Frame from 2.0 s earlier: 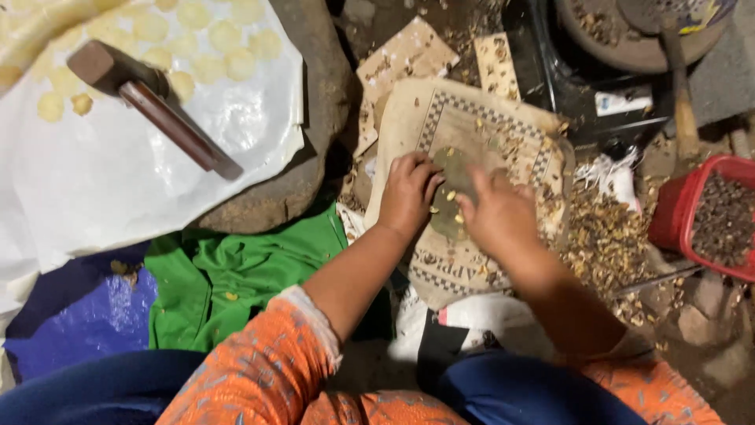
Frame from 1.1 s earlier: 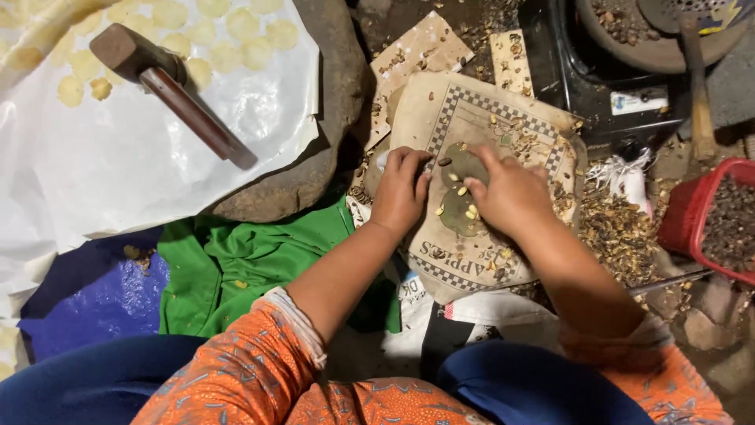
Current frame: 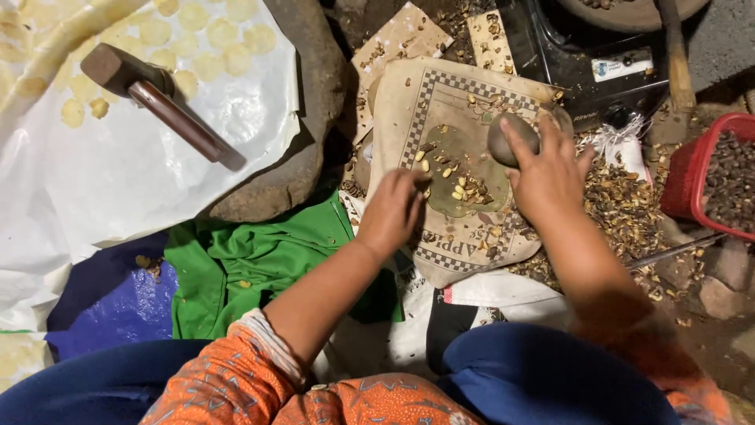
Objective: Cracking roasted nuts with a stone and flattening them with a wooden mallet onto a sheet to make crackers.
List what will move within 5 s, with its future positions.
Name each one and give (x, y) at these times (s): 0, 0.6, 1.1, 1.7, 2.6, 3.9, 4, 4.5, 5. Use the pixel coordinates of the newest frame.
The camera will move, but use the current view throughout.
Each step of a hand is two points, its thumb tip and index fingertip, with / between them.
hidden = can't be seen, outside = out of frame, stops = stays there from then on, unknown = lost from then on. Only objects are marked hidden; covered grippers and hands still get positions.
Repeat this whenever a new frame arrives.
round grey stone: (511, 139) (547, 141) stops
handful of pale shelled kernels: (454, 184) (454, 184) (454, 184) (454, 184) (455, 166) (407, 190) (396, 186) (454, 198) (503, 180)
left hand: (420, 198)/(422, 175) (436, 241)/(443, 224) (433, 243)/(438, 232) (426, 198)/(421, 189) (414, 185)/(403, 190) (401, 175)/(411, 179) (392, 167)/(404, 170) (450, 180)/(464, 179) (367, 229)/(366, 221)
right hand: (505, 168)/(503, 122) (481, 205)/(482, 201) (475, 194)/(475, 191) (468, 183)/(461, 169) (444, 179)/(448, 172) (438, 163)/(436, 157) (438, 169)/(439, 161) (449, 150)/(436, 167) (508, 153)/(499, 163)

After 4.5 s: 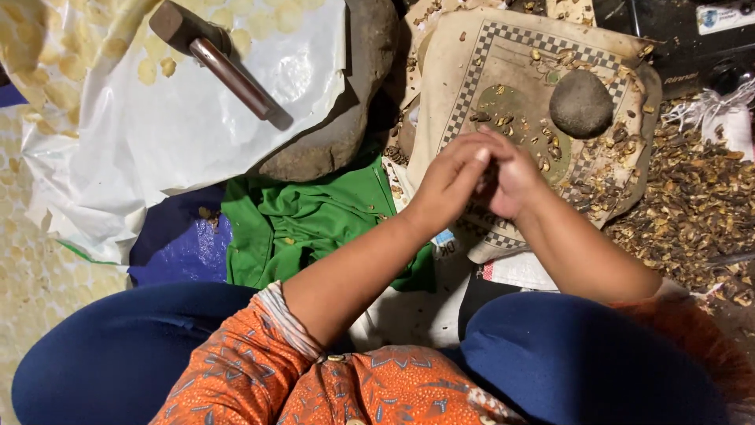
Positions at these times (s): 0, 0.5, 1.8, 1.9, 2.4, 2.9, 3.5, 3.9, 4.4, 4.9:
wooden mallet: (204, 50) (204, 50) (205, 77) (231, 68) (223, 77) (181, 95) (119, 75) (203, 99) (173, 79) outside
handful of pale shelled kernels: (486, 175) (545, 158) hidden hidden hidden hidden hidden hidden hidden hidden
left hand: (483, 154)/(500, 155) (398, 205)/(398, 198) (264, 87)/(268, 82) (255, 90)/(251, 79) (268, 95)/(263, 91) (260, 99)/(254, 97) (257, 99)/(250, 92) (236, 95)/(234, 102) (249, 114)/(238, 106) (257, 119)/(246, 104)
right hand: (490, 124)/(472, 142) (557, 128)/(544, 140) (272, 48)/(288, 30) (296, 70)/(315, 52) (303, 67)/(314, 47) (267, 72)/(280, 47) (219, 45)/(245, 41) (282, 80)/(296, 56) (247, 68)/(277, 52) (114, 46)/(127, 35)

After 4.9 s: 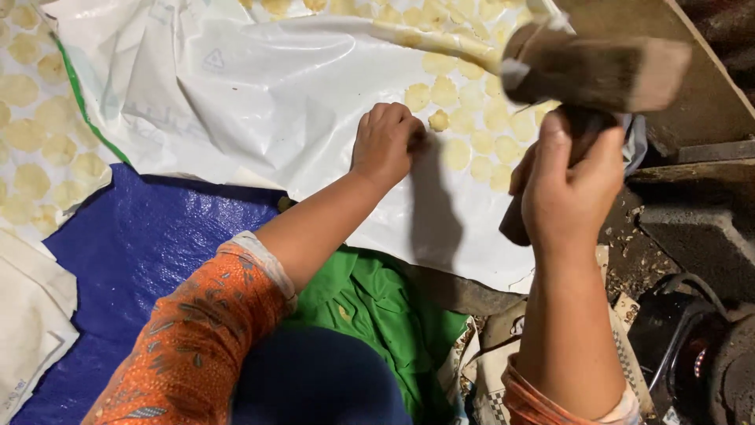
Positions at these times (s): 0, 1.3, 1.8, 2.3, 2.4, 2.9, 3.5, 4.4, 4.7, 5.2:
wooden mallet: (580, 109) (473, 139) (439, 143) (421, 123) (420, 115) (428, 134) (463, 243) (484, 267) (517, 290) (598, 295)
left hand: (407, 147)/(419, 133) (395, 130)/(389, 105) (367, 135)/(372, 127) (365, 119)/(365, 112) (360, 120)/(356, 108) (364, 124)/(362, 116) (280, 113)/(282, 98) (276, 82)/(276, 70) (446, 136)/(450, 140) (524, 230)/(529, 227)
right hand: (549, 116)/(561, 128) (451, 149)/(478, 150) (428, 152)/(458, 152) (411, 133)/(447, 126) (415, 119)/(444, 119) (416, 150)/(443, 153) (447, 249)/(477, 249) (472, 270)/(496, 264) (504, 290)/(520, 283) (585, 300)/(582, 305)

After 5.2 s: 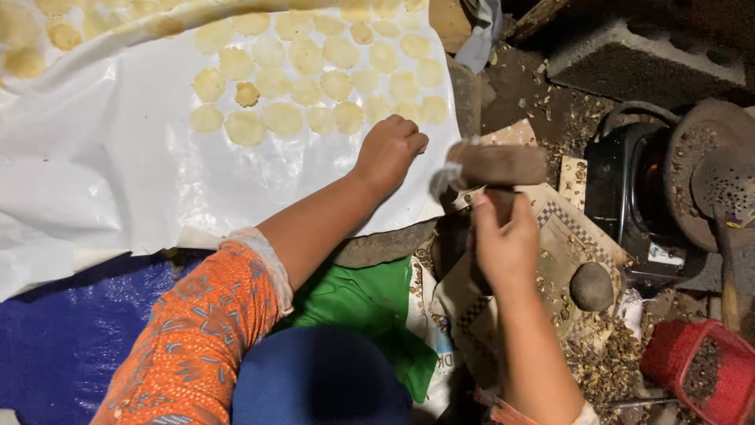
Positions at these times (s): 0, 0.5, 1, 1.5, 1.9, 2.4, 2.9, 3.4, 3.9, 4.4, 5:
wooden mallet: (497, 187) (466, 152) (511, 123) (460, 138) (444, 142) (422, 173) (514, 171) (462, 152) (423, 162) (453, 132) (453, 132)
left hand: (417, 151)/(421, 145) (392, 154)/(399, 142) (423, 139)/(430, 112) (376, 174)/(381, 162) (382, 163)/(381, 159) (366, 190)/(369, 177) (396, 157)/(400, 132) (363, 186)/(371, 171) (364, 190)/(373, 178) (368, 168)/(375, 159) (489, 380)/(532, 336)
right hand: (482, 199)/(489, 203) (451, 162)/(468, 164) (496, 129)/(501, 138) (444, 158)/(454, 158) (432, 155)/(444, 157) (411, 178)/(436, 172) (477, 179)/(471, 176) (439, 161)/(461, 158) (408, 171)/(437, 167) (556, 244)/(575, 232) (674, 264)/(693, 257)

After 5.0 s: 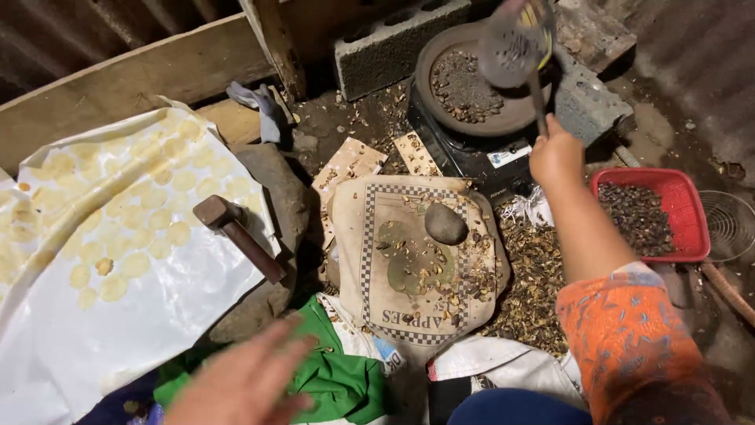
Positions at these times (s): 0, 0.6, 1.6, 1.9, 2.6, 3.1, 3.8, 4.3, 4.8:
slotted ladle with wooden handle: (531, 77) (505, 87) (490, 102) (478, 107) (477, 114) (477, 117) (456, 165) (505, 109) (500, 92)
scoop of dark roasted nuts: hidden hidden (483, 83) (470, 90) (462, 96) (464, 103) hidden hidden hidden
left hand: (302, 394)/(302, 335) (288, 400)/(296, 343) (432, 309)/(449, 292) (404, 263)/(410, 237) (393, 253)/(391, 238) (394, 245)/(379, 216) (410, 248)/(391, 210) (392, 252)/(392, 238) (389, 252)/(388, 236)
right hand: (536, 137)/(546, 116) (524, 155)/(523, 129) (523, 160)/(531, 149) (524, 163)/(531, 153) (520, 171)/(527, 161) (525, 173)/(532, 162) (546, 237)/(545, 215) (538, 140)/(540, 128) (515, 149)/(520, 137)

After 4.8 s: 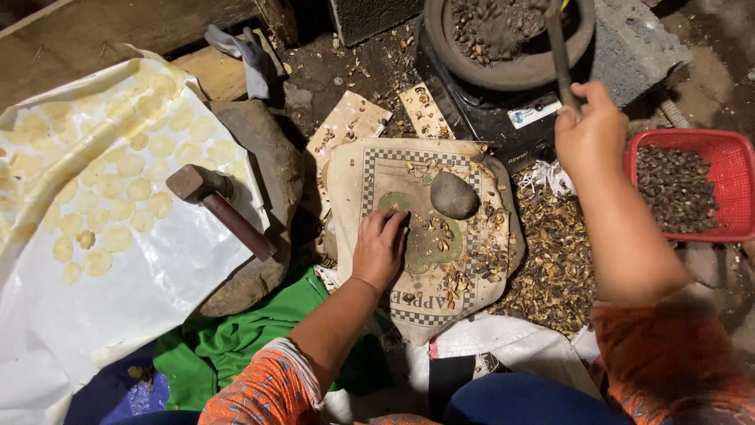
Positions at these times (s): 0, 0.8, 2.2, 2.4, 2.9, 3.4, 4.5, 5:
round grey stone: (454, 195) (459, 201) (410, 217) (411, 214) (416, 218) (409, 214) (417, 231) (405, 212)
slotted ladle with wooden handle: (556, 35) (514, 90) stops
scoop of dark roasted nuts: hidden (411, 226) (386, 225) (384, 228) (399, 230) (385, 228) (382, 224) hidden
left hand: (405, 231)/(404, 213) (408, 231)/(399, 221) (385, 234)/(380, 215) (386, 232)/(384, 219) (399, 236)/(390, 226) (387, 234)/(382, 219) (384, 227)/(380, 218) (372, 235)/(374, 217)
right hand: (565, 112)/(574, 96) (438, 212)/(444, 189) (397, 231)/(403, 207) (397, 213)/(410, 188) (407, 222)/(418, 198) (400, 219)/(418, 197) (404, 242)/(416, 213) (395, 223)/(408, 195)

